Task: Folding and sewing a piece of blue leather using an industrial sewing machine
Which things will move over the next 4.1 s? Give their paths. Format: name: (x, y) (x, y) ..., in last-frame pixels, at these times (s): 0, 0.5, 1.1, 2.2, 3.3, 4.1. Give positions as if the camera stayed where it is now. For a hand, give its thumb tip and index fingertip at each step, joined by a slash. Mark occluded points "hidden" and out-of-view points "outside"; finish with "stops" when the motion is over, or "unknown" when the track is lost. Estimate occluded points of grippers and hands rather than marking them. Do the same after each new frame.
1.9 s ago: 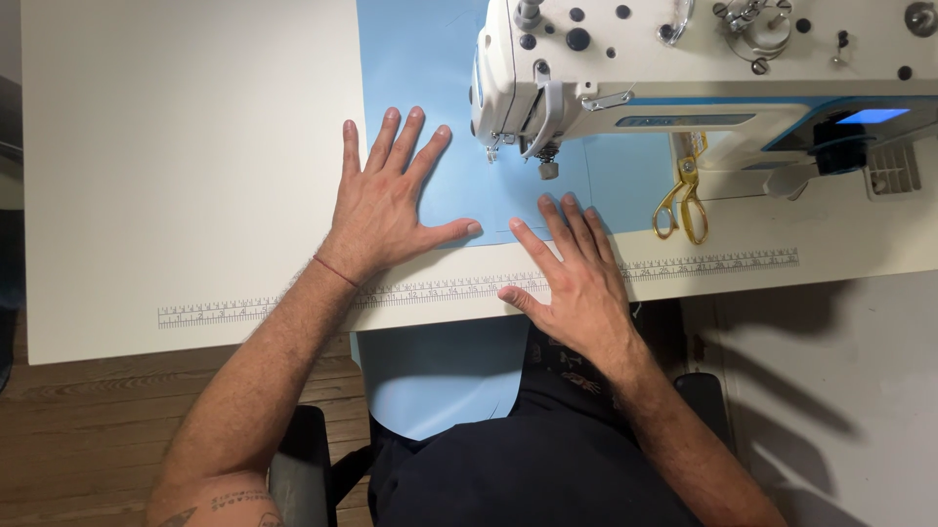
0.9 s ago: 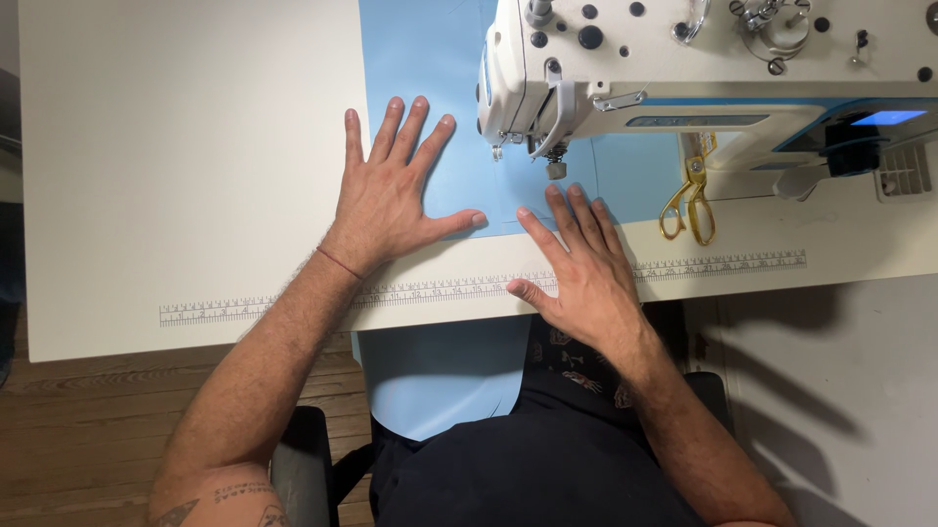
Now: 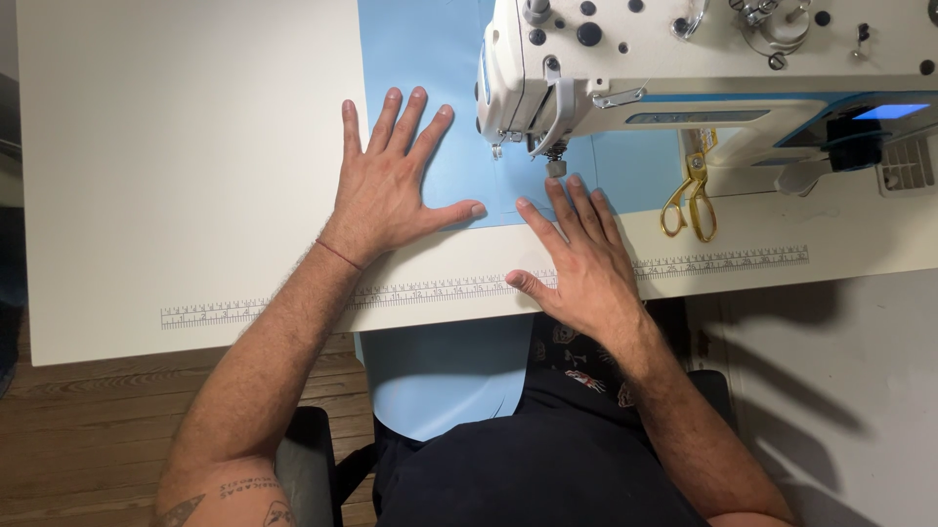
blue leather sheet with rectangular patch: (463, 85) (463, 81) (460, 75) (460, 60) (459, 54) (455, 49)
left hand: (481, 210)/(449, 107) (481, 207)/(449, 102) (480, 198)/(448, 95) (477, 179)/(447, 76) (476, 172)/(441, 65) (475, 165)/(438, 60)
right hand: (507, 276)/(522, 200) (503, 272)/(520, 194) (504, 262)/(521, 187) (504, 247)/(519, 171) (504, 240)/(519, 161) (505, 234)/(518, 157)

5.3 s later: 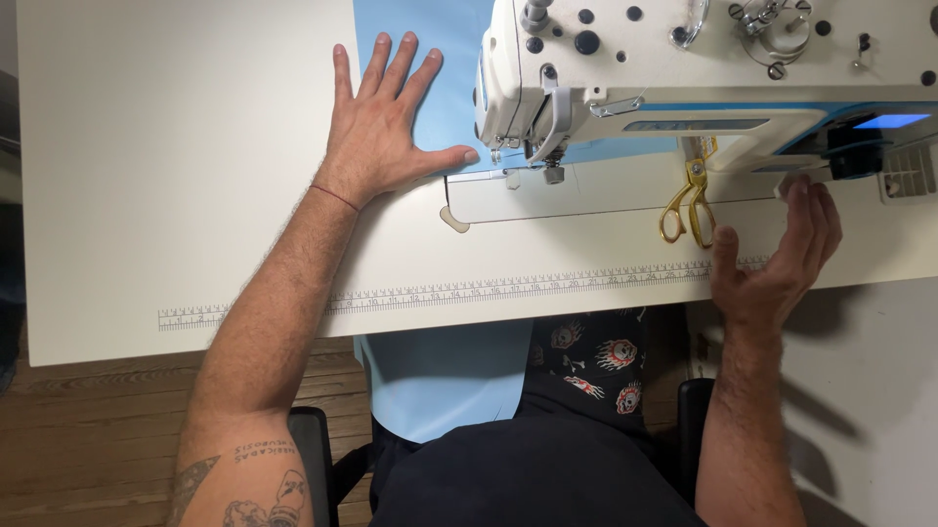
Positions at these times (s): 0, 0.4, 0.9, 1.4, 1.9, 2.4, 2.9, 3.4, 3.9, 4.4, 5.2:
blue leather sheet with rectangular patch: (457, 44) (458, 44) (459, 43) (460, 48) (459, 45) (456, 41) (423, 51) (290, 109) (253, 214) (219, 239) (236, 222)
gold-handled scissors: (695, 181) (695, 181) (695, 181) (695, 181) (695, 181) (695, 181) (695, 181) (695, 181) (692, 187) (695, 223) (555, 285)
left hand: (475, 154)/(438, 50) (476, 150)/(438, 47) (475, 151)/(436, 48) (477, 156)/(441, 51) (476, 156)/(441, 52) (473, 152)/(452, 60) (431, 164)/(393, 72) (334, 225)/(265, 164) (356, 316)/(268, 274) (352, 340)/(256, 303) (408, 205)/(407, 200)
right hand: (725, 227)/(799, 184) (737, 223)/(786, 188) (745, 218)/(755, 198) (746, 216)/(756, 197) (737, 226)/(805, 186) (737, 224)/(795, 190) (743, 228)/(794, 195) (745, 244)/(767, 239) (696, 234)/(707, 229) (688, 261)/(706, 247) (559, 345)/(603, 337)

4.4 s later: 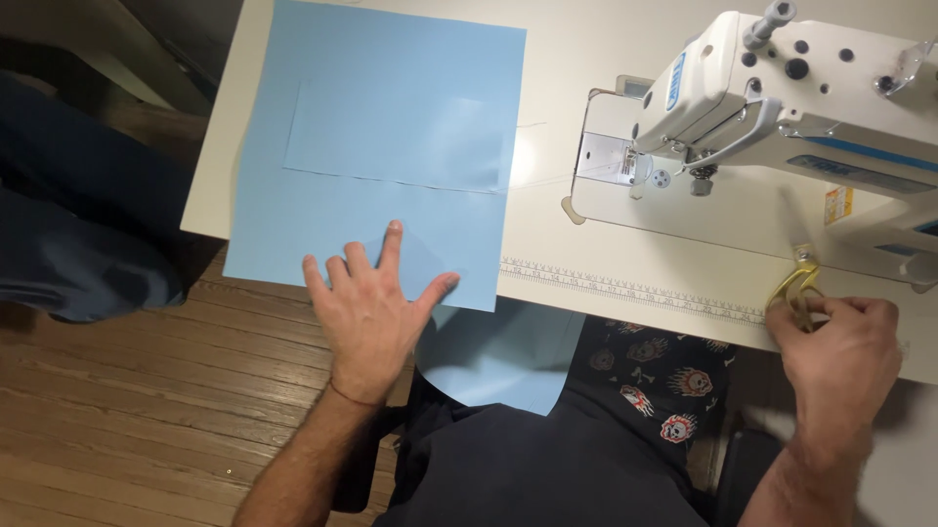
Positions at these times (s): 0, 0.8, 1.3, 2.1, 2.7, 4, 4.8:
blue leather sheet with rectangular patch: (381, 154) (402, 142) (402, 142) (402, 142) (414, 169) (407, 136) (415, 102)
gold-handled scissors: (803, 275) (662, 285) (599, 237) (552, 194) (795, 288) stops
left hand: (460, 280)/(390, 220) (532, 181)/(531, 176) (571, 167)/(567, 169) (566, 164)/(564, 170) (398, 169)/(389, 86) (304, 199)/(308, 195) (378, 163)/(318, 97)
right hand: (785, 310)/(806, 303) (654, 342)/(697, 348) (583, 288)/(655, 292) (558, 248)/(602, 225) (791, 340)/(817, 330) (421, 156)/(434, 104) (437, 125)/(448, 61)

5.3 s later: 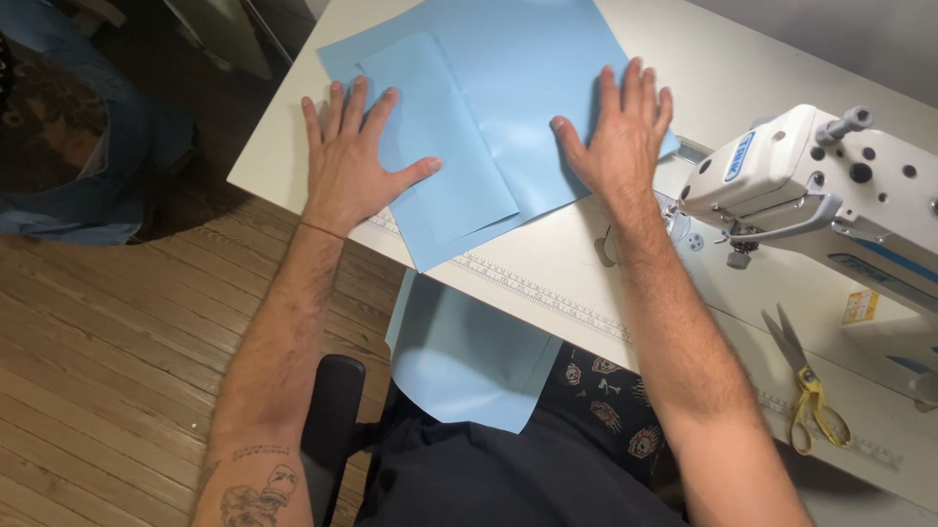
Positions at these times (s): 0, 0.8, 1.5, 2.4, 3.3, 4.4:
blue leather sheet with rectangular patch: (491, 117) (425, 125) (409, 143) (405, 145) (413, 137) (431, 160)
gold-handled scissors: (806, 382) (806, 382) (800, 395) (641, 373) (557, 231) (707, 419)
left hand: (438, 164)/(393, 91) (428, 249)/(351, 186) (390, 236)/(405, 219) (395, 219)/(396, 205) (408, 232)/(415, 215) (366, 264)/(403, 253)
right hand: (556, 116)/(609, 65) (722, 332)/(733, 317) (799, 446)/(808, 444) (690, 425)/(645, 408) (574, 255)/(518, 289) (737, 439)/(724, 452)

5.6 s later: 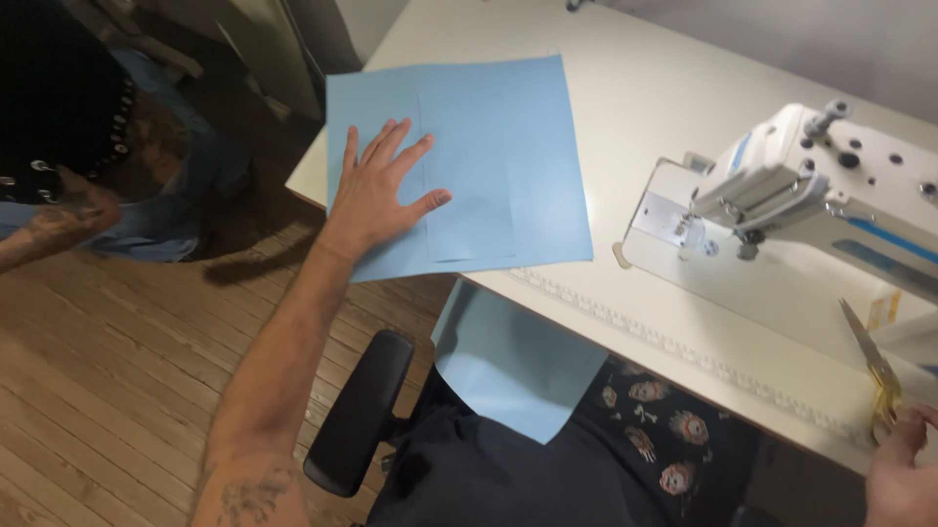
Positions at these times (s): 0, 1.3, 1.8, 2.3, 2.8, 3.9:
blue leather sheet with rectangular patch: (457, 168) (462, 202) (469, 207) (472, 203) (480, 177) (462, 188)
blue leather piece with curved edge: (510, 356) (510, 356) (510, 356) (510, 356) (510, 356) (452, 345)
left hand: (447, 199)/(432, 143) (482, 271)/(461, 247) (413, 262)/(416, 227) (377, 250)/(359, 211) (504, 211)/(511, 185) (440, 459)/(448, 448)

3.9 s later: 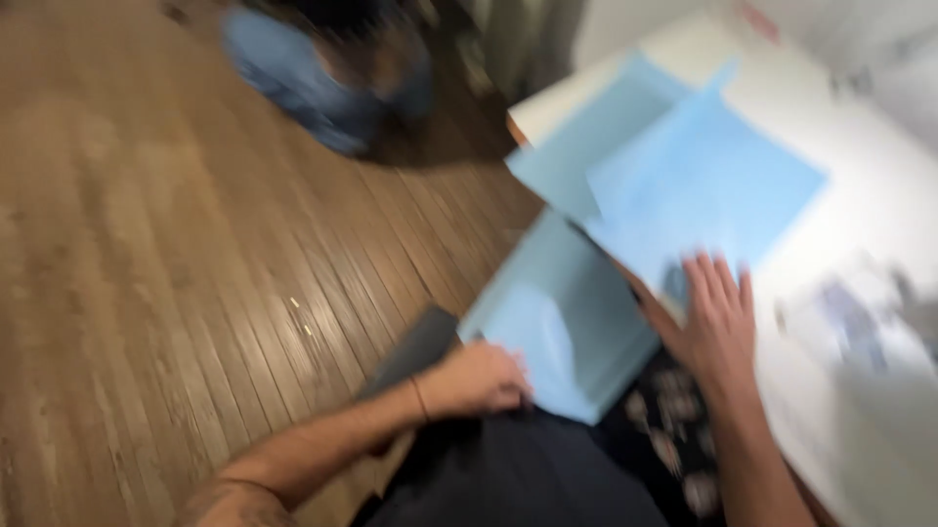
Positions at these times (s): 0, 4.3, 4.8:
blue leather sheet with rectangular patch: (674, 179) (646, 163) (646, 163)

